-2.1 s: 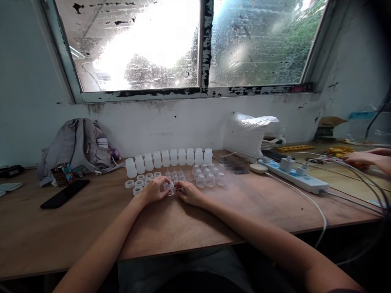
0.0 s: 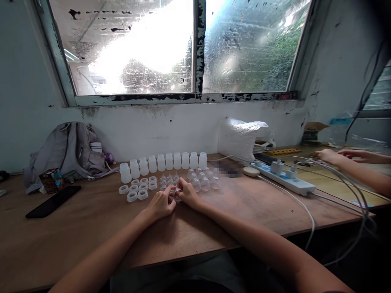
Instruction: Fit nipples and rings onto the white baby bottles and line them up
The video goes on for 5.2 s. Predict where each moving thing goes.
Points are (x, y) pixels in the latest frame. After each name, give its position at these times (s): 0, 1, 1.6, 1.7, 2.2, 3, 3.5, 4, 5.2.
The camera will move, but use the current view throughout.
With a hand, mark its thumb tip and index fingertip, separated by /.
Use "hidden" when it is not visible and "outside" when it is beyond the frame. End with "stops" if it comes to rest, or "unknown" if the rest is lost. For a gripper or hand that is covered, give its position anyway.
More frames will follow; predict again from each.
white baby bottle: (125, 173) (125, 173) (125, 173) (125, 173) (124, 168) (161, 192) (162, 195) (162, 196) (168, 203)
clear silicone nipple: (176, 195) (170, 183) (177, 183) (176, 185) (176, 184) (178, 184) (179, 188) (179, 190) hidden
left hand: (173, 202)/(178, 190) (165, 181)/(168, 181) (145, 165)/(140, 159) (134, 163)/(127, 156) (129, 166)/(119, 161) (164, 195)/(164, 186) (165, 198)/(166, 188) (165, 201)/(166, 188) (173, 199)/(175, 203)
right hand: (178, 192)/(178, 188) (175, 186)/(176, 188) (179, 183)/(181, 186) (179, 183)/(181, 187) (178, 182)/(180, 185) (180, 181)/(180, 182) (179, 181)/(185, 190) (178, 184)/(184, 191) (172, 183)/(173, 188)

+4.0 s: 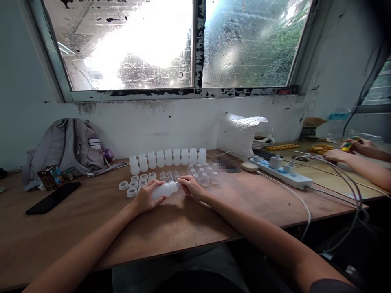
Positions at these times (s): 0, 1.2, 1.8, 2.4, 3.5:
white baby bottle: (162, 191) (168, 197) (159, 184) stops
white screw ring: (173, 187) (175, 186) (167, 177) (168, 178) (170, 182)
clear silicone nipple: (178, 186) hidden (173, 173) (173, 176) (176, 181)
clear bottle cap: (195, 181) (195, 181) (195, 181) (190, 175) (176, 181)
left hand: (165, 196)/(166, 184) (173, 194)/(175, 198) (164, 190)/(160, 177) (161, 189)/(159, 178) (162, 192)/(161, 180)
right hand: (177, 179)/(184, 187) (172, 179)/(172, 183) (196, 168)/(191, 169) (187, 175)/(189, 172) (180, 177)/(180, 179)

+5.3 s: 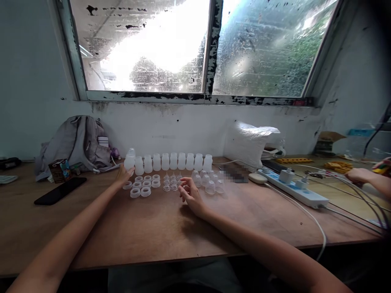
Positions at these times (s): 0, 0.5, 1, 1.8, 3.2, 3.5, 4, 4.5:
white screw ring: (146, 191) (146, 191) (146, 191) (162, 183) (173, 193) (173, 194) (172, 195) (175, 193)
clear silicone nipple: (181, 187) (181, 187) (181, 187) (172, 199) (174, 200) (173, 200) (173, 199) (175, 196)
right hand: (181, 187)/(181, 182) (181, 185)/(182, 182) (187, 185)/(184, 185) (176, 204)/(171, 205) (179, 197)/(174, 198) (177, 197)/(174, 196) (174, 200)/(173, 195) (175, 197)/(173, 190)

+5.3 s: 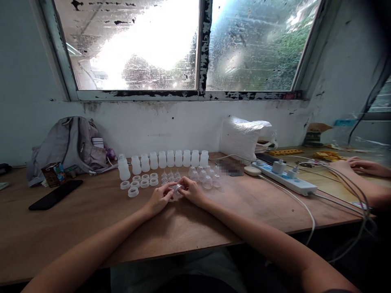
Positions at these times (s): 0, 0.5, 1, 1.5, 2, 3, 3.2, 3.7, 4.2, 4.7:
white baby bottle: (136, 165) (136, 165) (136, 165) (136, 165) (136, 165) (136, 165) (136, 165) (136, 165) (136, 163) (161, 183)
white screw ring: (177, 189) (176, 190) (174, 190) (175, 190) (173, 186) (167, 184) (166, 184) (169, 183) (169, 186) (174, 178)
clear silicone nipple: (176, 194) (176, 194) (174, 193) (174, 194) (173, 190) (168, 185) (168, 183) (170, 179) (171, 183) (178, 178)
left hand: (174, 191)/(178, 184) (174, 194)/(177, 185) (172, 193)/(175, 185) (173, 194)/(175, 185) (171, 190)/(174, 183) (167, 181)/(168, 181) (170, 184)/(169, 183) (158, 169)/(159, 170) (140, 162)/(138, 159) (161, 174)/(155, 171)
right hand: (179, 189)/(180, 187) (179, 190)/(181, 188) (176, 190)/(177, 187) (176, 190)/(177, 188) (176, 188)/(174, 185) (171, 186)/(173, 188) (171, 186)/(174, 190) (175, 184)/(179, 190) (175, 184)/(178, 190) (180, 176)/(181, 181)

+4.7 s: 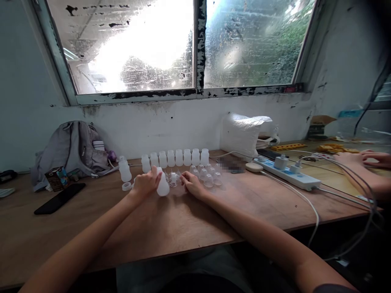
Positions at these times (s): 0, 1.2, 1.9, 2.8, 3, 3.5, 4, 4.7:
white baby bottle: (161, 183) (166, 185) (165, 186) (166, 187) (163, 185) (165, 190) stops
white screw ring: (174, 177) (176, 180) (175, 182) (176, 183) (173, 181) (176, 188) stops
left hand: (161, 174)/(155, 172) (168, 191)/(166, 181) (167, 192)/(165, 181) (168, 193)/(166, 182) (167, 190)/(164, 183) (166, 196)/(166, 184) stops
right hand: (180, 176)/(182, 180) (182, 175)/(182, 176) (181, 175)/(186, 182) (180, 173)/(184, 183) (178, 177)/(179, 179) (175, 184)/(173, 184) (175, 185)/(175, 186) (175, 181)/(177, 187)

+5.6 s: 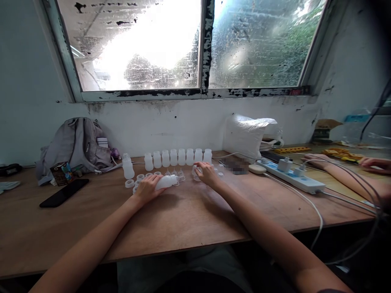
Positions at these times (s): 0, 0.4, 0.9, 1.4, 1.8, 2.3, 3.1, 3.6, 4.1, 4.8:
white baby bottle: (164, 182) (165, 184) (164, 180) (165, 182) (164, 184) (164, 185) (165, 190) (165, 192) (169, 188) (172, 187)
white screw ring: (173, 180) (175, 181) (173, 177) (175, 179) (175, 181) (175, 182) (176, 187) (175, 190) (179, 183) (180, 179)
clear silicone nipple: (180, 179) (181, 180) (178, 175) (181, 177) (180, 179) (180, 180) (181, 186) (181, 189) (183, 180) (185, 175)
clear bottle cap: (197, 173) (197, 174) (186, 172) (181, 177) (180, 179) (180, 180) (181, 186) (180, 189) (184, 180) (185, 175)
left hand: (166, 188)/(164, 177) (167, 189)/(165, 179) (166, 186)/(163, 175) (167, 188)/(165, 177) (167, 189)/(165, 177) (166, 190)/(165, 179) (165, 196)/(166, 184) (166, 198)/(166, 185) (173, 194)/(170, 182) (171, 189)/(175, 179)
right hand: (195, 169)/(193, 165) (199, 175)/(197, 170) (191, 170)/(189, 167) (185, 175)/(184, 173) (184, 178)/(184, 176) (184, 179)/(184, 177) (183, 185)/(184, 183) (184, 189)/(185, 186) (186, 177)/(182, 176) (183, 183)/(184, 175)

